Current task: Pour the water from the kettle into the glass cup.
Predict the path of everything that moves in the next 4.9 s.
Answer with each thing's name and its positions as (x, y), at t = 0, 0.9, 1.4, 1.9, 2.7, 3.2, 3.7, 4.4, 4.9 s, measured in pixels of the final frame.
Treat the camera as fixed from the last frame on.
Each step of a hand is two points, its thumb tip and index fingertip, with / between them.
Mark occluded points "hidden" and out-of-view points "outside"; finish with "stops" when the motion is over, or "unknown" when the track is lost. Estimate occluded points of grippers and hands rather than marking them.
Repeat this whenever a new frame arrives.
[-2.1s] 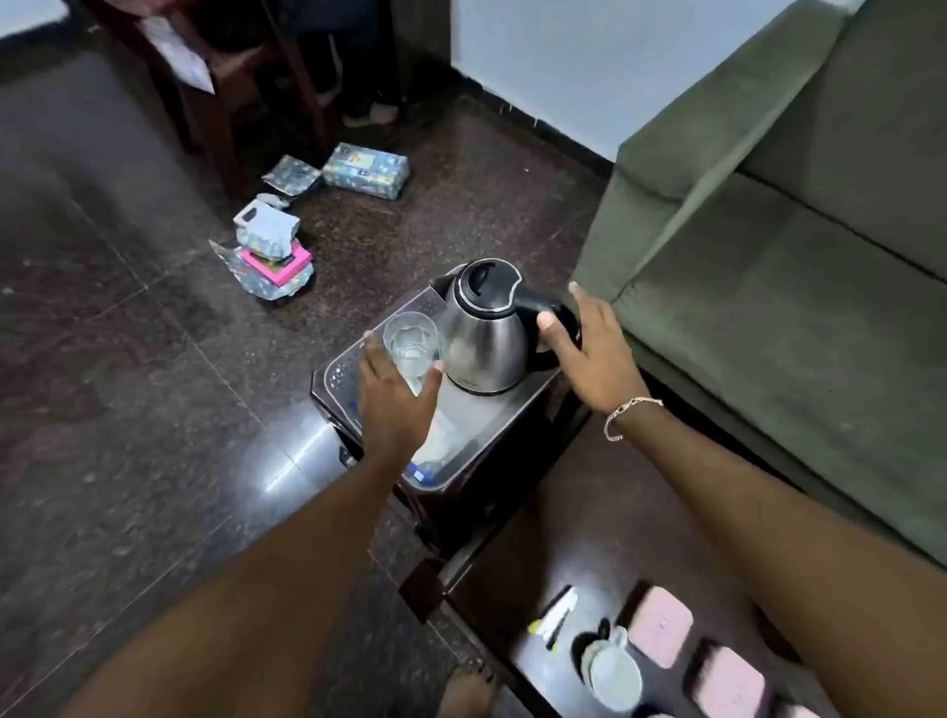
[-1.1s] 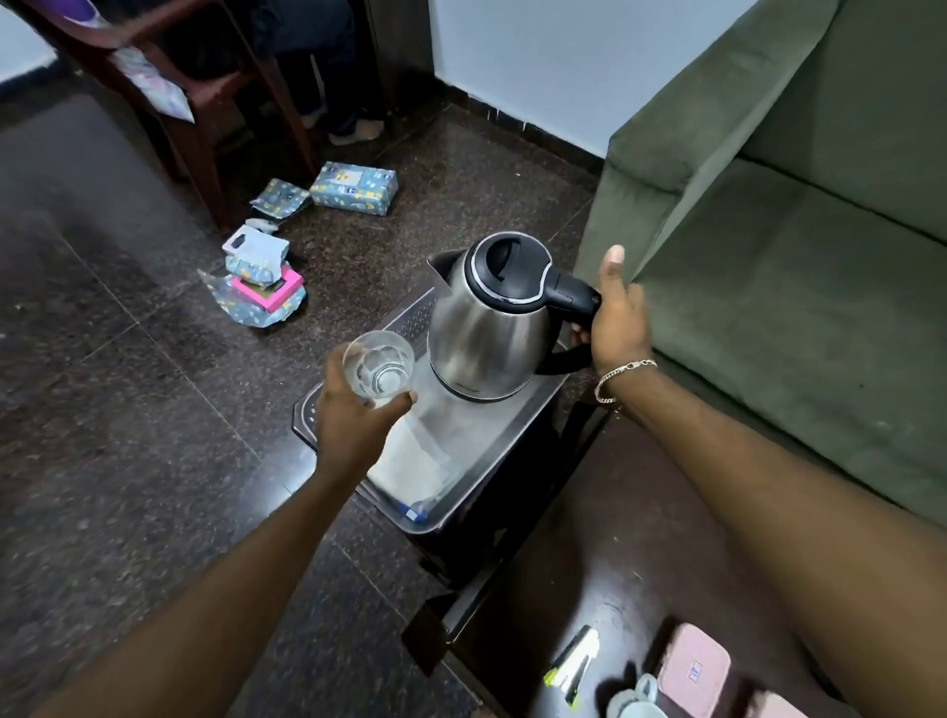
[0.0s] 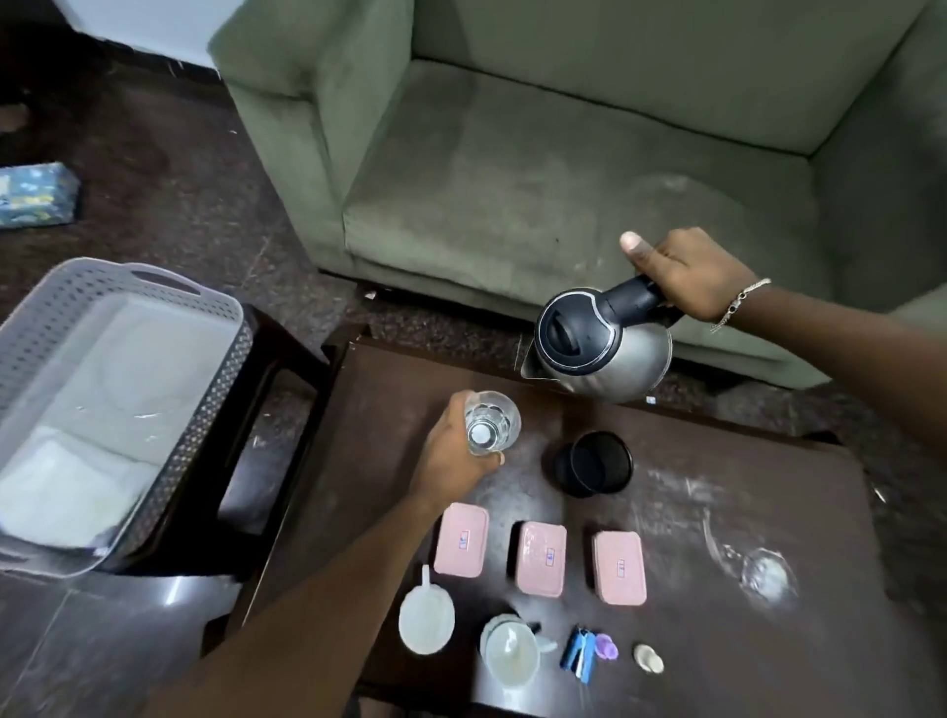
steel electric kettle: (604, 343) (587, 374) (575, 385) (580, 381) (576, 383) (574, 383) (607, 358) (524, 262) (35, 157)
left hand: (502, 462)/(481, 403) (506, 469)/(488, 416) (504, 470)/(486, 416) (505, 469)/(486, 414) (506, 470)/(485, 417) (505, 470)/(485, 417) (511, 475)/(475, 392) (404, 387)/(348, 263) (40, 385)/outside
right hand: (622, 236)/(676, 287) (552, 304)/(617, 320) (525, 320)/(599, 328) (527, 317)/(601, 321) (519, 325)/(593, 326) (520, 325)/(593, 328) (572, 284)/(639, 310) (636, 50)/(646, 203) outside/(201, 76)

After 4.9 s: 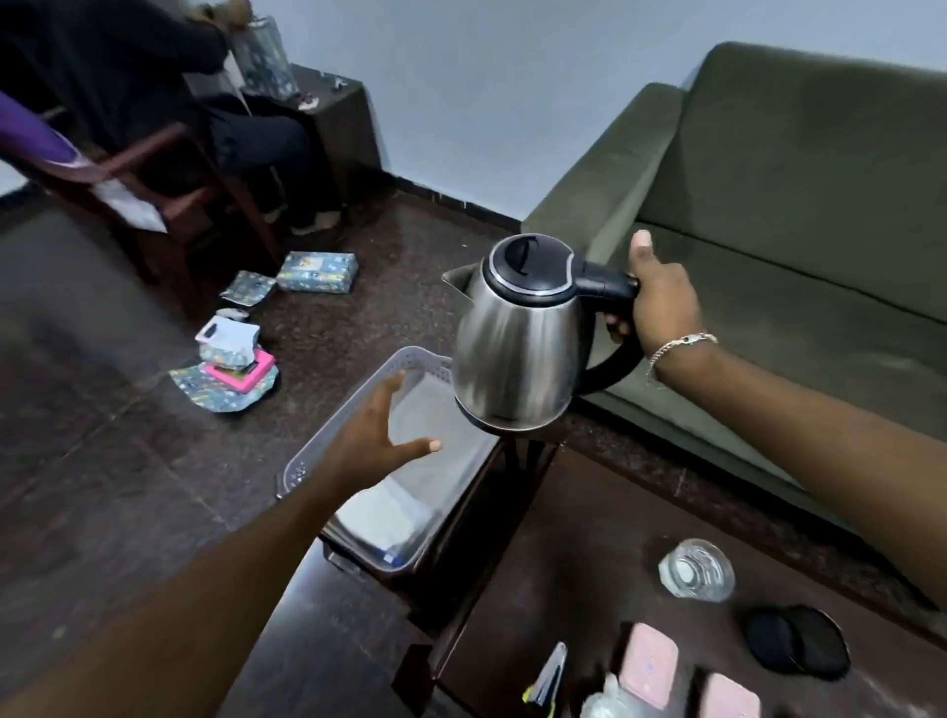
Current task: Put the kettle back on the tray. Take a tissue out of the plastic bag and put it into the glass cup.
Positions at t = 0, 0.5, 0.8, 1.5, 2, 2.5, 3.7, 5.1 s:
steel electric kettle: (521, 333) (427, 390) (423, 404) stops
clear zip bag with blue seal: (385, 518) (385, 518) (385, 512) (387, 502) (479, 473) (750, 522) (903, 667) outside
left hand: (440, 443)/(399, 377) (376, 510)/(362, 460) (366, 518)/(348, 465) (357, 469)/(343, 442) (474, 417)/(447, 417) (759, 518)/(714, 492) (813, 610)/(848, 595) (873, 690)/(930, 620)
right hand: (637, 232)/(617, 303) (489, 321)/(488, 368) (488, 346)/(480, 386) (423, 444)/(444, 416) (490, 494)/(503, 503) (725, 544)/(735, 545) outside (880, 671)/(862, 648)

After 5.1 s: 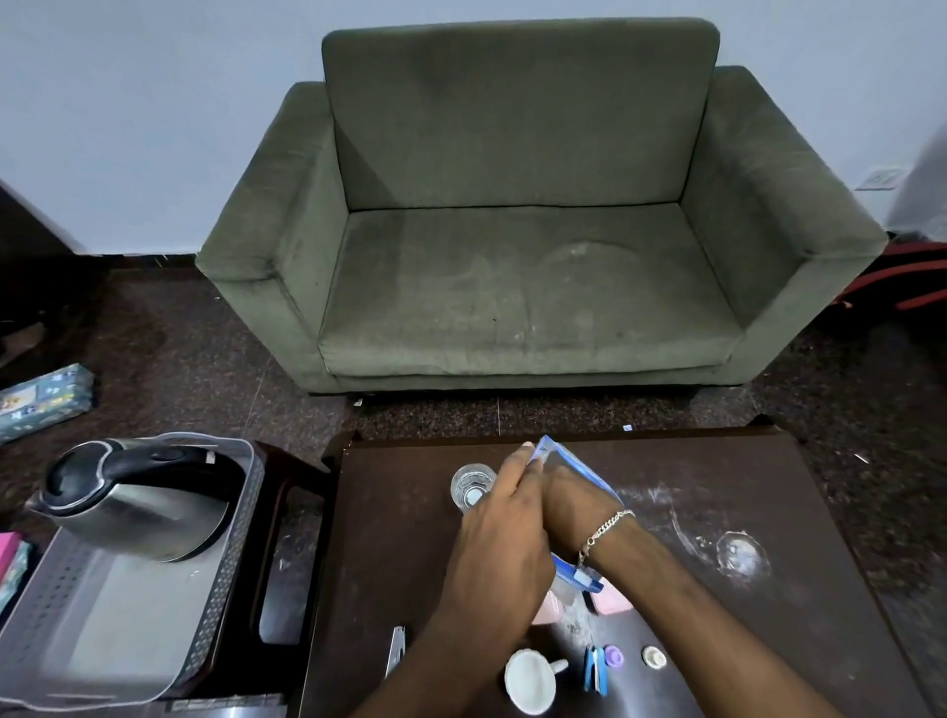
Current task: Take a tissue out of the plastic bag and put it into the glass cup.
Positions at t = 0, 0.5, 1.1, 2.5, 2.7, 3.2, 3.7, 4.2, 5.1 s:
clear zip bag with blue seal: (574, 551) (535, 531) (489, 520) (496, 531) (493, 519) (516, 494) (538, 484) (556, 484) (492, 498)
white tissue: hidden (557, 447) (621, 440) (565, 483) stops
left hand: (516, 522)/(538, 446) (486, 511)/(508, 441) (448, 525)/(461, 460) (461, 529)/(467, 476) (461, 517)/(463, 467) (459, 459)/(430, 444) (488, 477)/(488, 470) (495, 477)/(477, 439) (417, 466)/(400, 470)
right hand: (544, 498)/(541, 486) (574, 438)/(578, 463) (630, 444)/(634, 452) (568, 502)/(580, 491) (587, 500)/(606, 468) (552, 507)/(568, 507) (598, 459)/(613, 387) (622, 461)/(635, 442) (545, 452)/(558, 451)

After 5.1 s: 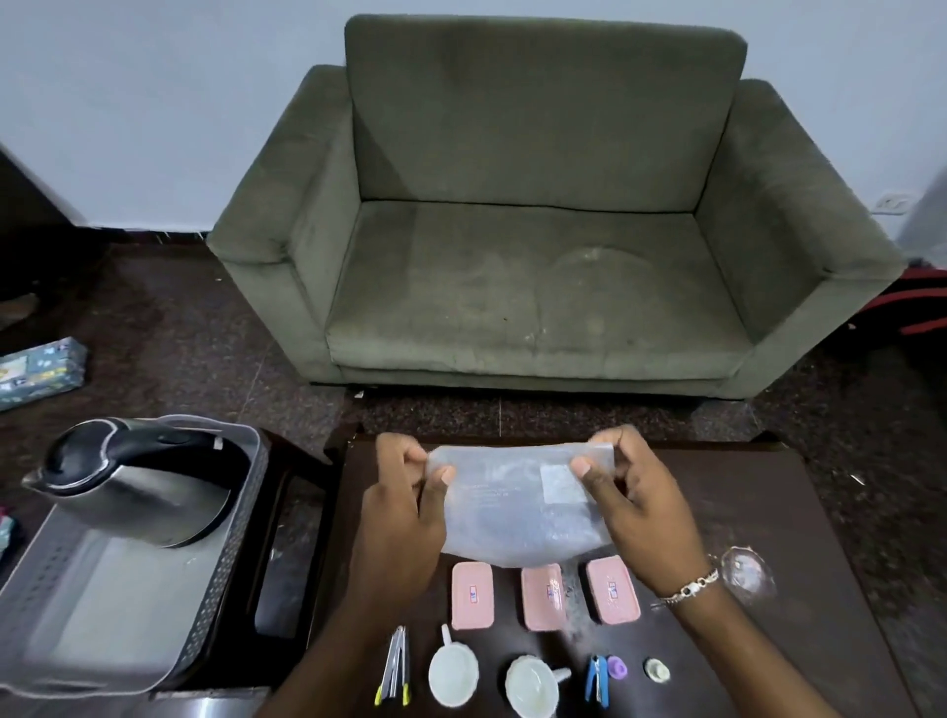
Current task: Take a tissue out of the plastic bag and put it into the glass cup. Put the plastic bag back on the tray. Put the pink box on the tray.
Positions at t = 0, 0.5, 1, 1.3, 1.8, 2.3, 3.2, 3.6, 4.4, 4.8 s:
clear zip bag with blue seal: (521, 503) (282, 553) (102, 611) (120, 621) (124, 609) (100, 613) stops
small pink box: (472, 595) (472, 595) (472, 595) (472, 595) (472, 595) (472, 595) (473, 592) (453, 582) (85, 635) (114, 628)
small pink box: (543, 597) (543, 597) (543, 597) (543, 597) (543, 597) (543, 597) (542, 594) (534, 595) (122, 621) (160, 625)
left hand: (440, 466)/(424, 468) (226, 570)/(230, 512) (60, 629)/(71, 593) (98, 651)/(101, 609) (133, 655)/(121, 631) (147, 613)/(112, 599) (453, 591)/(450, 582) (425, 585)/(430, 577) (61, 635)/(75, 620) (79, 630)/(98, 618)
right hand: (576, 459)/(588, 458) (343, 556)/(332, 517) (161, 608)/(161, 601) (167, 618)/(169, 616) (150, 648)/(147, 639) (174, 608)/(177, 609) (563, 598)/(555, 560) (555, 594)/(536, 566) (152, 587)/(152, 584) (187, 600)/(188, 584)

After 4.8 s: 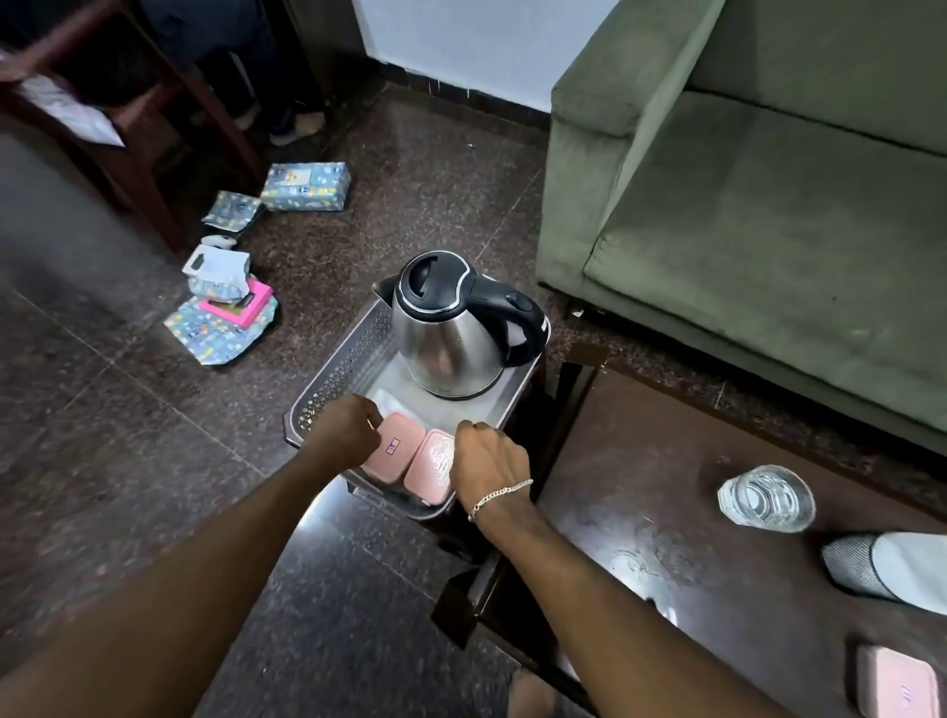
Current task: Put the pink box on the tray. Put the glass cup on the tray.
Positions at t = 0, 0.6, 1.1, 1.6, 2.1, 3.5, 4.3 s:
white teacup: (678, 654) (678, 654) (678, 652) (679, 651) (684, 655) (394, 375) (385, 376)
white teacup: outside outside outside outside (741, 704) (461, 413) (462, 412)
left hand: (369, 435)/(381, 431) (385, 464)/(406, 421) (582, 524)/(588, 480) outside/(704, 655) (674, 676)/(703, 633) (397, 397)/(395, 353) (400, 395)/(383, 333)
right hand: (464, 459)/(465, 444) (428, 482)/(446, 465) (605, 538)/(607, 510) outside/(769, 717) outside/(749, 692) (482, 415)/(462, 390) (510, 448)/(488, 389)

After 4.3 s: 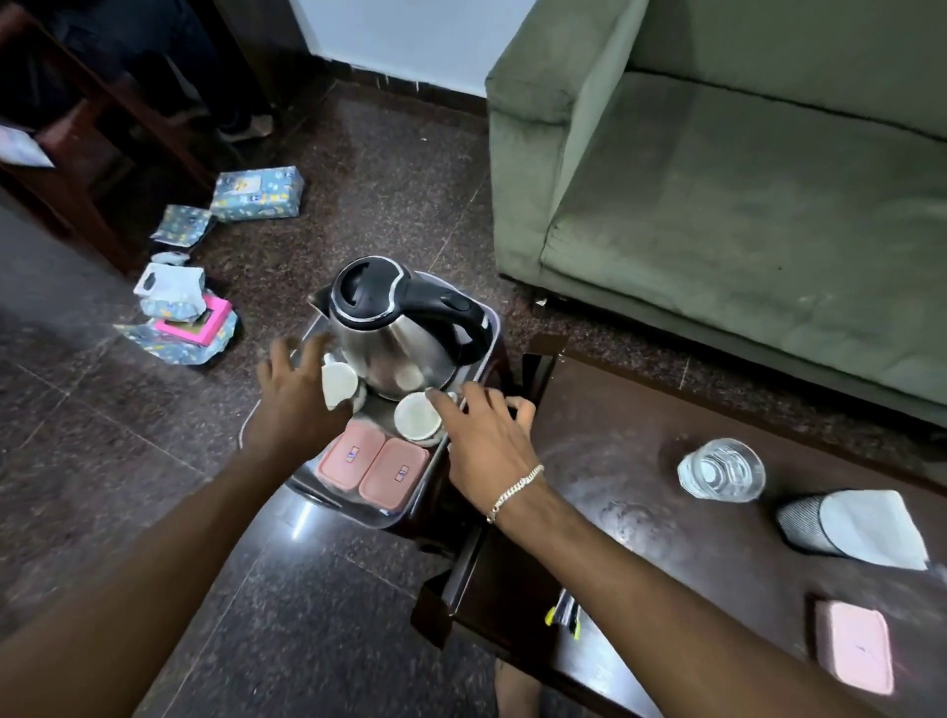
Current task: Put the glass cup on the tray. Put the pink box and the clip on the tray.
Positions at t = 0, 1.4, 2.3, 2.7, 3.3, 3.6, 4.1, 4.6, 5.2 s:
small pink box: (855, 645) (851, 640) (703, 598) (657, 579) (411, 454) (306, 443) (286, 426) (299, 428) (306, 431)
yellow-tipped clips: (565, 611) (565, 611) (582, 585) (574, 570) (305, 437) (261, 405) (251, 399) (261, 408) (286, 419)
left hand: (352, 405)/(328, 343) (795, 665)/(785, 596) (601, 606)/(568, 587) (584, 590)/(563, 571) (318, 447)/(301, 443) (271, 425)/(255, 426) (253, 414)/(240, 407) (263, 425)/(256, 414) (292, 432)/(277, 427)
right hand: (463, 449)/(436, 392) (840, 689)/(845, 600) (688, 642)/(699, 551) (647, 622)/(652, 534) (387, 507)/(403, 403) (271, 487)/(312, 408) (248, 453)/(299, 414) (286, 449)/(306, 429) (317, 450)/(316, 433)

